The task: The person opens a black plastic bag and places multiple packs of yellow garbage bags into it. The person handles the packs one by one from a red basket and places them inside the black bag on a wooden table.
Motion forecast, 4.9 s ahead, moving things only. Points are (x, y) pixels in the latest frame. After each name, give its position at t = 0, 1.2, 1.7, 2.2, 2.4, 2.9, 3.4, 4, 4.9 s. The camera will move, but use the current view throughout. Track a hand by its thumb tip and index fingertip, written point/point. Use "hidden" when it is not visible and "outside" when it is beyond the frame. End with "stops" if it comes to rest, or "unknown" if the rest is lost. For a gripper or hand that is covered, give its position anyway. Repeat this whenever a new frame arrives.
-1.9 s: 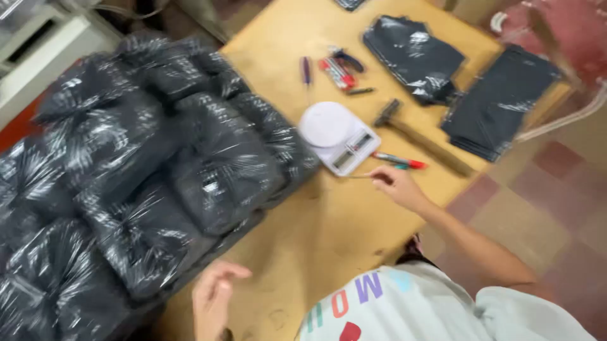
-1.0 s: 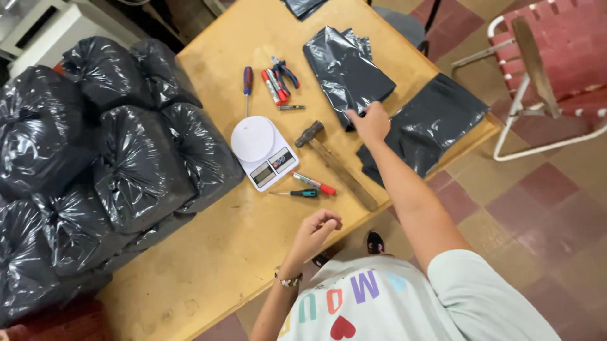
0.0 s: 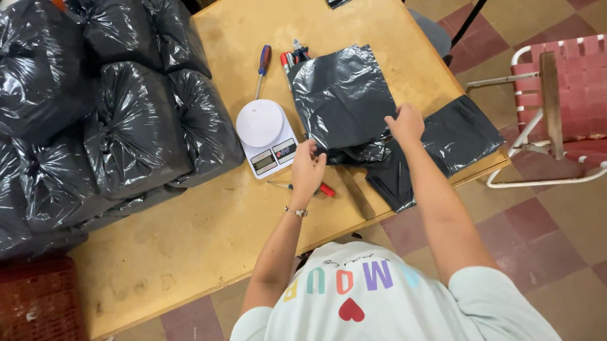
black plastic bag: hidden hidden hidden hidden hidden hidden (276, 91) (109, 184) (176, 277)
stack of flat black plastic bags: (343, 102) (338, 111) (338, 110) (338, 108) (336, 107) (338, 110) (342, 109) (350, 105) (320, 128)
left hand: (323, 155)/(315, 143) (341, 131)/(333, 126) (324, 128)/(328, 127) (323, 133)/(324, 131) (327, 138)/(327, 135) (325, 140)/(321, 136) (264, 33)/(254, 41) outside (103, 316)/(106, 316)
right hand: (386, 118)/(398, 113) (328, 159)/(333, 162) (326, 141)/(343, 126) (329, 132)/(333, 128) (323, 131)/(332, 125) (327, 126)/(329, 127) (305, 166)/(312, 123) (332, 150)/(334, 130) (215, 216)/(200, 208)

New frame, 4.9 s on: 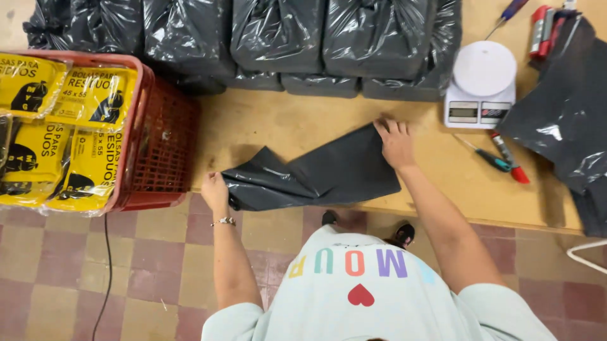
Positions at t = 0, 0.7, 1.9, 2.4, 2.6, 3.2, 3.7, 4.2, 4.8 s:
black plastic bag: (308, 175) (292, 176) (427, 191) (432, 185) (426, 204) (378, 186) (288, 194) (209, 211) (220, 186)
black plastic bag: hidden hidden hidden (591, 136) (588, 138) (582, 142) (547, 209) hidden hidden
left hand: (217, 173)/(217, 174) (329, 140)/(324, 129) (452, 162)/(446, 161) (354, 157)/(353, 163) (336, 164)/(326, 174) (310, 148)/(307, 151) (248, 149)/(241, 152) (170, 165)/(163, 167) (183, 140)/(173, 141)
right hand: (385, 137)/(376, 121) (346, 131)/(343, 127) (461, 143)/(459, 151) outside unknown

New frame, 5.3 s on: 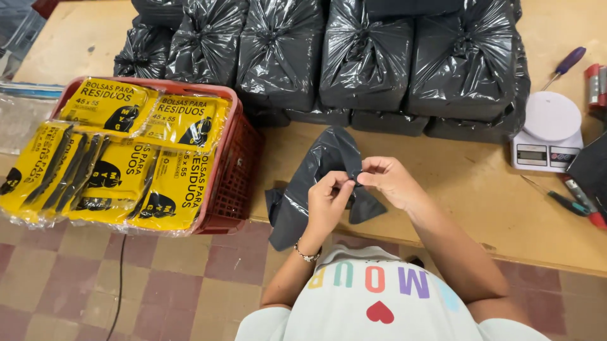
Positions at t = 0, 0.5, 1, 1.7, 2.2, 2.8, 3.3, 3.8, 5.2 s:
black plastic bag: (321, 185) (317, 187) (318, 190) (322, 194) (367, 181) (388, 179) (363, 167) (399, 201) (414, 189)
left hand: (352, 183)/(348, 184) (343, 182)/(344, 186) (348, 190)/(346, 192) (338, 190)/(335, 191) (289, 173)/(284, 168) (381, 146)/(378, 137) (382, 217)/(382, 179) (334, 206)/(320, 200) (373, 197)/(348, 194)
right hand: (354, 178)/(359, 172) (356, 183)/(358, 177) (354, 188)/(359, 183) (358, 183)/(362, 180) (451, 147)/(456, 141) (347, 221)/(346, 173) (373, 196)/(387, 202) (466, 190)/(454, 183) (462, 210)/(477, 200)

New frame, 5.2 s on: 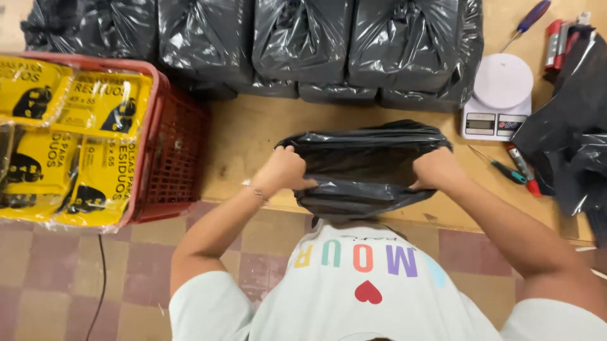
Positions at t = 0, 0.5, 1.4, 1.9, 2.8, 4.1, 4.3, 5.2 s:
black plastic bag: (362, 170) (353, 163) (356, 167) (370, 175) (307, 167) (339, 163) (339, 163) (369, 148)
bunch of yellow garbage bag packs: outside outside outside outside outside (213, 181) (240, 182) (248, 172)
left hand: (319, 182)/(296, 178) (329, 170)/(328, 150) (328, 180)/(315, 152) (345, 176)/(335, 170) outside (210, 206)/(205, 218) (249, 168)/(251, 178) (335, 156)/(335, 132)
right hand: (409, 189)/(425, 178) (386, 163)/(390, 153) (386, 179)/(386, 147) (383, 189)/(377, 174) (316, 149)/(314, 145) (256, 187)/(250, 180) (277, 175)/(262, 179) (378, 167)/(392, 140)

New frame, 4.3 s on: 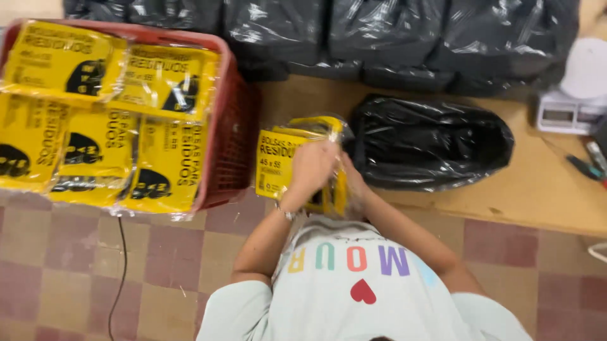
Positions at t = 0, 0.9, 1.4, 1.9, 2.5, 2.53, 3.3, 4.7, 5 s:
black plastic bag: (432, 144) (447, 129) (457, 133) (454, 128) stops
bunch of yellow garbage bag packs: (302, 163) (308, 153) (318, 147) (320, 152) (322, 145) (321, 145) (327, 139) (319, 123) (324, 122)
left hand: (334, 148)/(330, 159) (398, 138)/(402, 112) (316, 162)/(299, 153) (320, 159)/(314, 158) (288, 145)/(266, 143) (288, 143)/(266, 142) (297, 153)/(287, 141) (289, 117)/(275, 111) (296, 109)/(290, 95)
right hand: (340, 156)/(322, 161) (447, 150)/(463, 122) (458, 156)/(473, 113) (330, 205)/(325, 182) (339, 146)/(351, 147) (338, 145)/(350, 146) (363, 141)/(362, 135) (334, 125)/(344, 107) (339, 118)/(342, 102)

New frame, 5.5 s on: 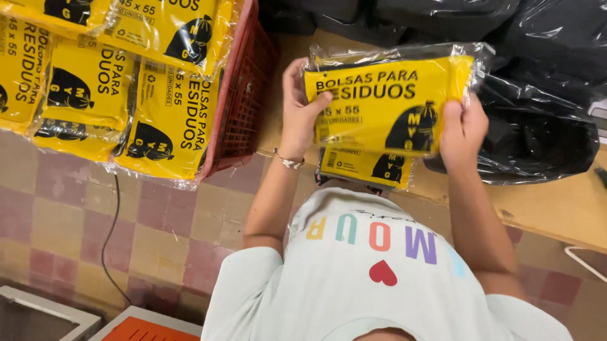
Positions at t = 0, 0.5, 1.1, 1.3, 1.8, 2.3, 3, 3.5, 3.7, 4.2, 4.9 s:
bunch of yellow garbage bag packs: (389, 106) (377, 145) (373, 146) (371, 150) (411, 152) (411, 152) (356, 143) (351, 139) (354, 138) (360, 144) (403, 156)
yellow garbage bag pack: (171, 24) (171, 24) (171, 24) (171, 25) (316, 123) (402, 161) (374, 137) (373, 138) (375, 137) (377, 145) (391, 160)
left hand: (333, 97)/(312, 76) (339, 137)/(327, 123) (221, 88)/(222, 69) (183, 58)/(184, 51) (350, 154)/(354, 146) (364, 154)/(351, 145) (340, 136)/(325, 135) (335, 140)/(322, 129) (337, 141)/(327, 131) (340, 144)/(329, 135) (399, 140)/(373, 128)
right hand: (450, 105)/(445, 102) (421, 147)/(421, 151) (420, 146)/(448, 127) (414, 146)/(429, 128) (408, 140)/(358, 125) (431, 155)/(428, 148) (386, 148)/(408, 132) (383, 145)/(411, 130) (385, 148)/(413, 132) (389, 152)/(410, 135) (390, 156)/(368, 164)

